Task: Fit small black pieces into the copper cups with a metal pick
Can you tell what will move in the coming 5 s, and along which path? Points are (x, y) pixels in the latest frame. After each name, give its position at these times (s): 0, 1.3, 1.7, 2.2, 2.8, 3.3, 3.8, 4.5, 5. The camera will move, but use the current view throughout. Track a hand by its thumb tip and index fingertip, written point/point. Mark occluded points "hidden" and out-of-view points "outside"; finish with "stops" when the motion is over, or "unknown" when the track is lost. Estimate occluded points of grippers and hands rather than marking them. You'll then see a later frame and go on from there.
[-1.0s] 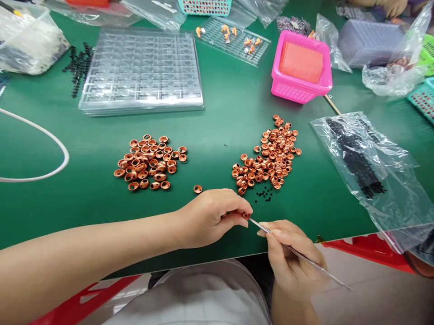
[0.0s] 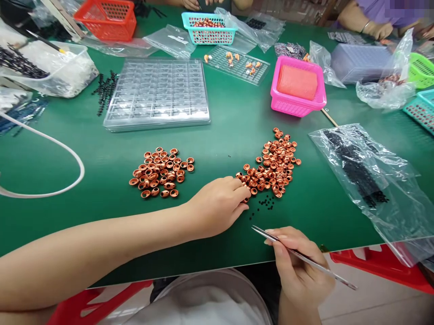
metal tweezers (pick): (303, 257) (299, 239) (299, 239) (298, 241) (303, 244) (303, 244) (304, 244) (301, 241) (302, 241)
left hand: (245, 204)/(247, 201) (233, 216)/(239, 219) (235, 215)/(241, 219) (231, 219)/(236, 212) (236, 222)/(233, 209) (229, 219)/(238, 215) (235, 222)/(236, 207) (232, 217)/(234, 215) (232, 217)/(234, 215)
right hand: (275, 244)/(283, 242) (272, 229)/(274, 227) (272, 228)/(275, 225) (272, 228)/(273, 225) (275, 228)/(277, 227) stops

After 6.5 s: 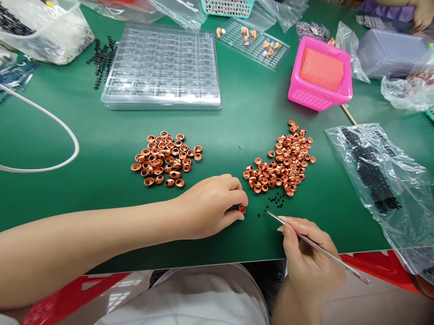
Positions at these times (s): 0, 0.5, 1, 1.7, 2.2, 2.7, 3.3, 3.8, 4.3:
metal tweezers (pick): (317, 246) (328, 261) (316, 265) (310, 267) (307, 271) (307, 272) (309, 270) (312, 263) (312, 267)
small copper cup: (242, 209) (258, 217) (258, 211) (259, 215) (259, 214) (259, 213) (259, 214) (259, 217) (260, 217)
left hand: (242, 212)/(243, 210) (256, 220)/(259, 219) (261, 216)/(262, 213) (261, 218)/(263, 214) (262, 217)/(263, 214) (262, 218)/(265, 215) (262, 217)/(265, 215) (261, 216)/(262, 219) (261, 217)/(264, 221)
right hand: (286, 226)/(290, 226) (293, 239)/(306, 242) (281, 238)/(288, 236) (275, 237)/(282, 236) (274, 239)/(279, 239) (274, 239)/(278, 240) (276, 239)/(282, 239) stops

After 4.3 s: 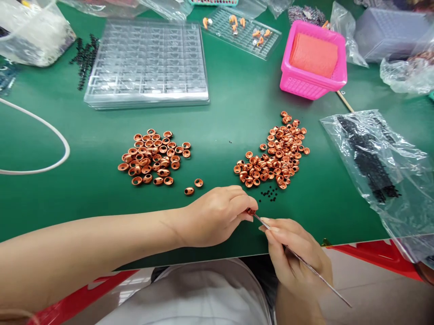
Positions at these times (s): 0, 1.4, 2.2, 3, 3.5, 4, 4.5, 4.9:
metal tweezers (pick): (302, 260) (305, 258) (303, 257) (304, 259) (305, 260) (305, 264) (310, 260) (326, 250)
right hand: (270, 234)/(272, 233) (272, 234)/(275, 231) (270, 233)/(273, 230) (271, 234)/(276, 232) (271, 234)/(277, 232) (273, 238)/(277, 236) (274, 235)/(282, 233) (295, 232)/(303, 233)

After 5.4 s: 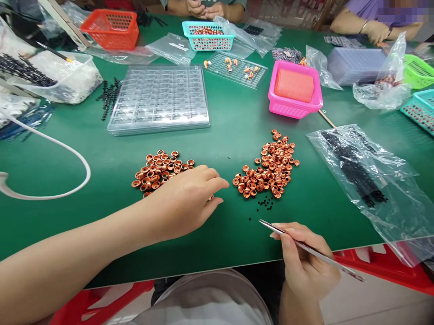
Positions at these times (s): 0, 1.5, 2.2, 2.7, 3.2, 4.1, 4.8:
metal tweezers (pick): (311, 250) (310, 251) (312, 253) (311, 252) (311, 252) (311, 254) (312, 214)
left hand: (220, 196)/(227, 190) (236, 223)/(239, 217) (237, 222)/(235, 219) (238, 214)/(240, 216) (239, 219)/(234, 215) (239, 218)/(241, 216) (236, 212)/(240, 216)
right hand: (282, 236)/(291, 234) (283, 236)/(288, 234) (284, 238)/(290, 235) (284, 239)/(290, 237) (282, 239)/(289, 236) (281, 240)/(288, 236) (299, 209)/(297, 205)

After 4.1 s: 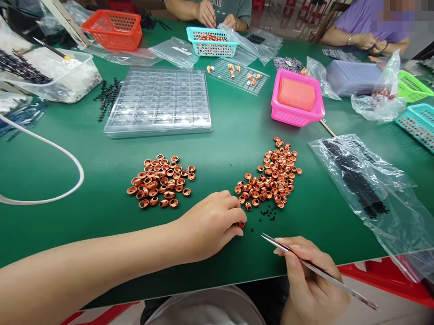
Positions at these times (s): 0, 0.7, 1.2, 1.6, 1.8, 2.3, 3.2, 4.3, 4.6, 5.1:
metal tweezers (pick): (319, 271) (318, 226) (294, 206) (296, 215) (293, 213) (293, 213) (289, 220) (299, 254) (305, 257) (303, 257)
small copper cup: (241, 224) (242, 222) (246, 228) (248, 226) (248, 226) (248, 233) (245, 231) (246, 223) (245, 219) (245, 218)
left hand: (240, 229)/(242, 227) (238, 222)/(242, 226) (246, 229)/(247, 232) (246, 228)/(246, 228) (247, 229)/(246, 230) (248, 234)/(247, 235) (241, 229)/(243, 236) (242, 226)/(249, 227) (241, 222)/(249, 224) (242, 222)/(250, 223)
right hand: (285, 254)/(294, 251) (304, 221)/(301, 216) (285, 202)/(281, 199) (290, 211)/(286, 208) (286, 209)/(283, 206) (289, 208)/(284, 206) (281, 214)/(279, 211) (276, 243)/(274, 238) (278, 244)/(280, 240) (276, 245)/(278, 240)

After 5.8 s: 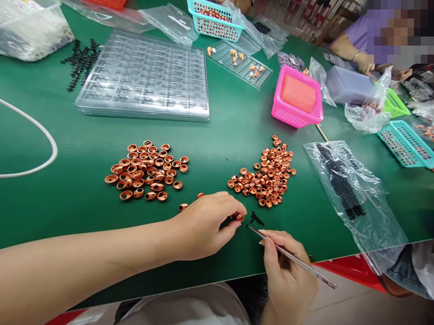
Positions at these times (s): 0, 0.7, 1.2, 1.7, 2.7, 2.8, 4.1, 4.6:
metal tweezers (pick): (292, 257) (294, 272) (291, 273) (288, 280) (289, 279) (289, 280) (289, 269) (287, 267)
small copper cup: (240, 218) (242, 228) (243, 229) (243, 228) (243, 229) stops
left hand: (237, 220)/(243, 221) (242, 231)/(250, 230) (241, 232)/(248, 230) (244, 231)/(248, 230) (244, 231)/(250, 231) (244, 231)/(250, 231) (240, 228)/(245, 232) (238, 228)/(242, 234)
right hand: (266, 243)/(268, 239) (268, 252)/(273, 252) (262, 251)/(266, 249) (258, 254)/(263, 250) (260, 253)/(265, 250) (259, 254)/(264, 250) (260, 250)/(264, 248) (259, 250)/(261, 246)

